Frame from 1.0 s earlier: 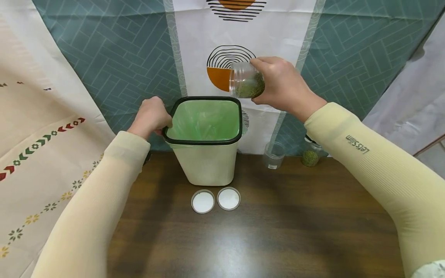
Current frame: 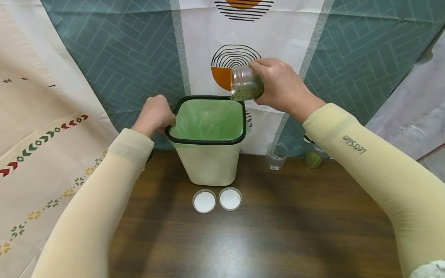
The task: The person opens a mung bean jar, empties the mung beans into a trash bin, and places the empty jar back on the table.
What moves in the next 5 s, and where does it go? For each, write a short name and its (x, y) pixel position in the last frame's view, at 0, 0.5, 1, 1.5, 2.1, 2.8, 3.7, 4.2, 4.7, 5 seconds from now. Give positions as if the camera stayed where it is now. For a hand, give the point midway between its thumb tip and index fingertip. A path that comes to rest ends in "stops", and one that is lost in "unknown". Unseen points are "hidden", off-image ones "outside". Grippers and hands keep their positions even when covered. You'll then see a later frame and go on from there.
wide clear plastic jar: (247, 83) (247, 83) (248, 83) (248, 84) (247, 83) (248, 80) (246, 74) stops
right hand: (251, 82) (251, 82) (252, 82) (252, 83) (252, 81) (252, 80) (251, 73) stops

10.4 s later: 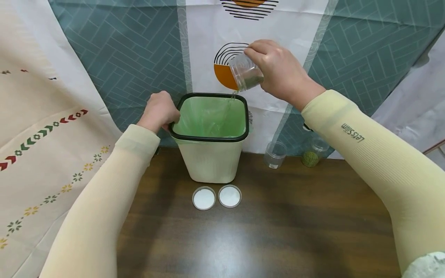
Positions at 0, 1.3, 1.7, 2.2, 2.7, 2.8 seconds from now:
wide clear plastic jar: (246, 71) (237, 79) (235, 79) (239, 81) (239, 86) hidden
right hand: (254, 61) (242, 65) (238, 67) (243, 71) (242, 77) unknown

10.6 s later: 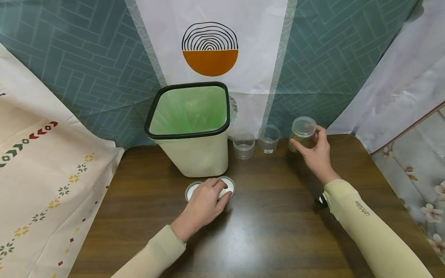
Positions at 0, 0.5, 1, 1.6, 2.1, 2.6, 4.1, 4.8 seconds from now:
slim clear jar of mung beans: (302, 134) (259, 174) (253, 190) (251, 189) (259, 189) (253, 192) (266, 182) (280, 172)
clear plastic jar lid: (304, 127) (256, 169) (246, 190) (245, 186) (245, 187) (235, 195) (244, 177) (246, 188)
left hand: (226, 190) (242, 174) (248, 189) (245, 188) (253, 186) unknown
right hand: (298, 134) (259, 175) (252, 191) (251, 187) (253, 191) (253, 193) (265, 184) (279, 177)

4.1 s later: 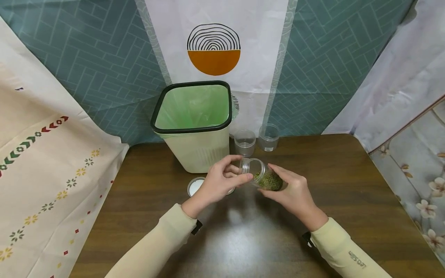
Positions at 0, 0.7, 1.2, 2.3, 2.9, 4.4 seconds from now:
slim clear jar of mung beans: (266, 176) (280, 166) (285, 162) (298, 106) (304, 88) (255, 69)
clear plastic jar lid: (245, 170) (246, 183) stops
left hand: (245, 169) (250, 183) (251, 184) (214, 139) (164, 96) (150, 116)
right hand: (264, 178) (278, 171) (281, 169) (291, 118) (299, 96) (259, 73)

